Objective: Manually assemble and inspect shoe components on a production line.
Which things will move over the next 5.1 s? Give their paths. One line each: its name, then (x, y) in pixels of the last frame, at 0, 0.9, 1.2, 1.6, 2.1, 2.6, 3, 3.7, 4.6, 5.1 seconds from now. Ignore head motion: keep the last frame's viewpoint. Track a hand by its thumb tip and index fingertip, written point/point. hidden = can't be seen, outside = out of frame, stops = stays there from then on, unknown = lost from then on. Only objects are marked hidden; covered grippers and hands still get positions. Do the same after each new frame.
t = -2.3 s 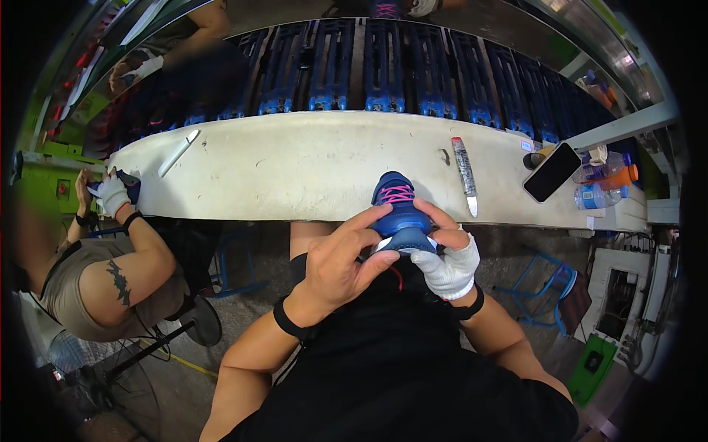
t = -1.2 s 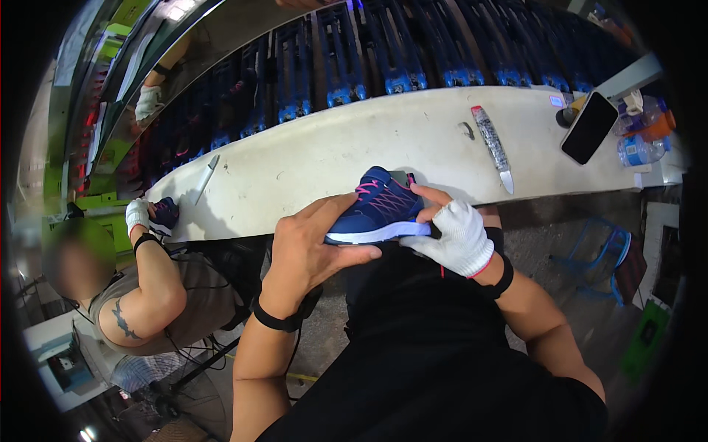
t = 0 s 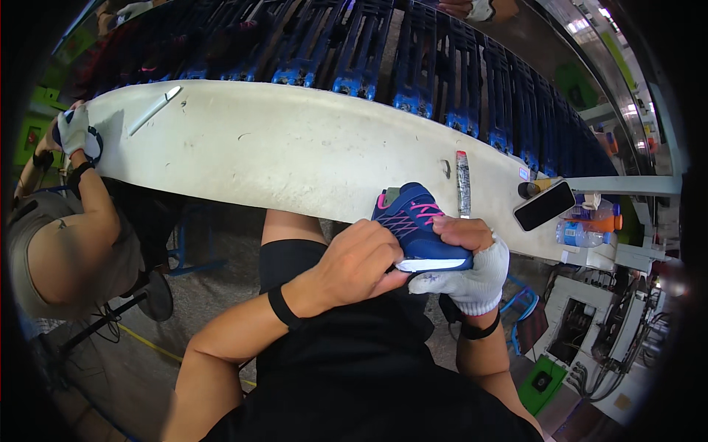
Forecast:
navy sneaker upper with pink laces: (418, 224) (350, 207) (325, 198) (378, 198) (393, 289) (566, 324) (381, 370) (535, 251) hidden hidden
white shoe sole: (429, 265) (395, 202) (397, 173) (412, 195) (425, 293) (500, 334) (380, 396) (494, 288) hidden hidden
navy sneaker upper with pink laces: hidden (224, 40) (224, 40) (224, 40) (224, 40) (224, 40) (224, 40) (236, 45) (329, 182) (287, 262)
left hand: (401, 268)/(397, 253) (354, 224)/(357, 158) (339, 208)/(332, 146) (372, 207)/(362, 159) (356, 245)/(389, 206) (318, 307)/(327, 242) (362, 305)/(358, 194) (256, 41)/(240, 41) (356, 191)/(375, 148) (318, 249)/(333, 219)
right hand: (405, 283)/(445, 235) (364, 208)/(377, 127) (443, 148)/(420, 124) (431, 167)/(413, 138) (411, 308)/(428, 167) (347, 263)/(365, 216) (354, 297)/(393, 220) (432, 247)/(486, 198) outside outside

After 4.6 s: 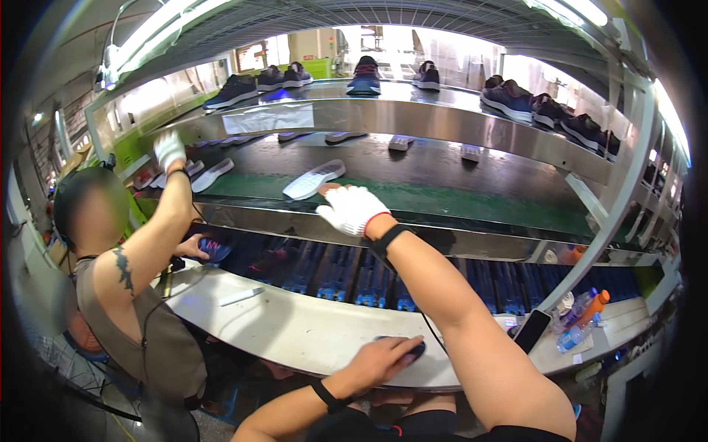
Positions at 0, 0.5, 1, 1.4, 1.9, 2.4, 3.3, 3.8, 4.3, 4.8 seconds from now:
navy sneaker upper with pink laces: (405, 349) (398, 371) (396, 362) (399, 364) (394, 366) (377, 372) (402, 365) (387, 367) (386, 373) (355, 361)
white shoe sole: (314, 179) (354, 225) (411, 387) (404, 387) (392, 384) (373, 387) (410, 385) (400, 394) (395, 401) (380, 360)
left hand: (412, 360)/(420, 337) (396, 388)/(406, 368) (390, 394)/(382, 387) (400, 401)/(382, 391) (383, 393)/(361, 390) (370, 406)/(366, 360) (400, 404)/(401, 379) (401, 414)/(391, 399) (386, 411)/(384, 393) (366, 386)/(364, 348)
right hand: (320, 211)/(326, 194) (377, 251)/(379, 240) (425, 398)/(425, 387) (399, 406)/(419, 393) (387, 400)/(411, 395) (381, 406)/(394, 395) (395, 422)/(415, 376) (389, 421)/(414, 383) (403, 423)/(417, 396) (371, 401)/(377, 331)

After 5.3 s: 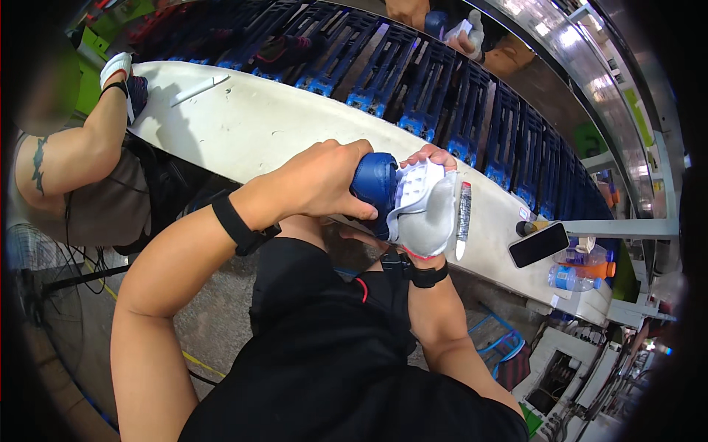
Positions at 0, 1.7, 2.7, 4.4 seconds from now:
navy sneaker upper with pink laces: (374, 190) (337, 216) (359, 231) hidden
white shoe sole: (414, 193) (329, 243) (350, 265) hidden
navy sneaker upper with pink laces: (285, 52) (285, 52) (285, 52) (327, 166)
left hand: (364, 213)/(362, 165) (314, 251)/(326, 198) (342, 266)/(362, 210) (295, 140)/(287, 138)
right hand: (443, 179)/(433, 161) (343, 247)/(369, 212) (360, 284)/(388, 235) unknown

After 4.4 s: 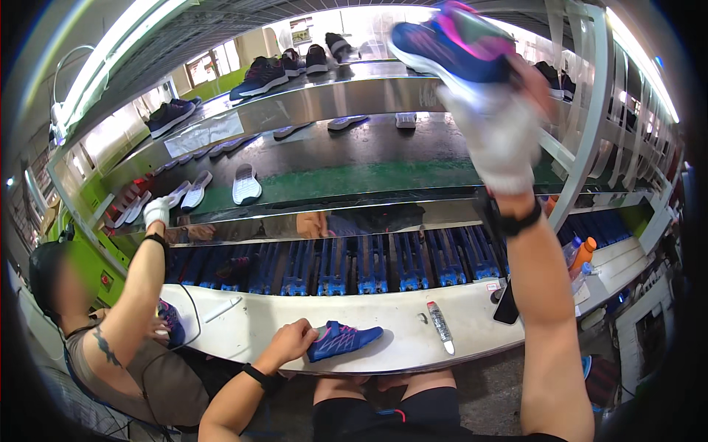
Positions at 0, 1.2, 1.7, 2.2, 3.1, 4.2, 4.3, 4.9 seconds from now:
navy sneaker upper with pink laces: (343, 340) (332, 358) (350, 348) (337, 342) (351, 355) (341, 344) (337, 349) (325, 364)
white shoe sole: (246, 185) (310, 315) (360, 367) (350, 361) (349, 374) (355, 358) (353, 364) (328, 375)
left hand: (318, 332)/(312, 332) (361, 381)/(360, 360) (375, 391)/(361, 383) (380, 391)/(358, 386) (345, 406)/(331, 355) (381, 391)/(375, 371) (382, 394)/(374, 378) (345, 387)/(344, 364)
right hand: (481, 98)/(481, 63) (378, 318)/(385, 299) (388, 394)/(394, 381) (383, 392)/(400, 379) (356, 399)/(365, 386) (380, 406)/(392, 362) (380, 404)/(393, 364) (437, 348)/(419, 353)

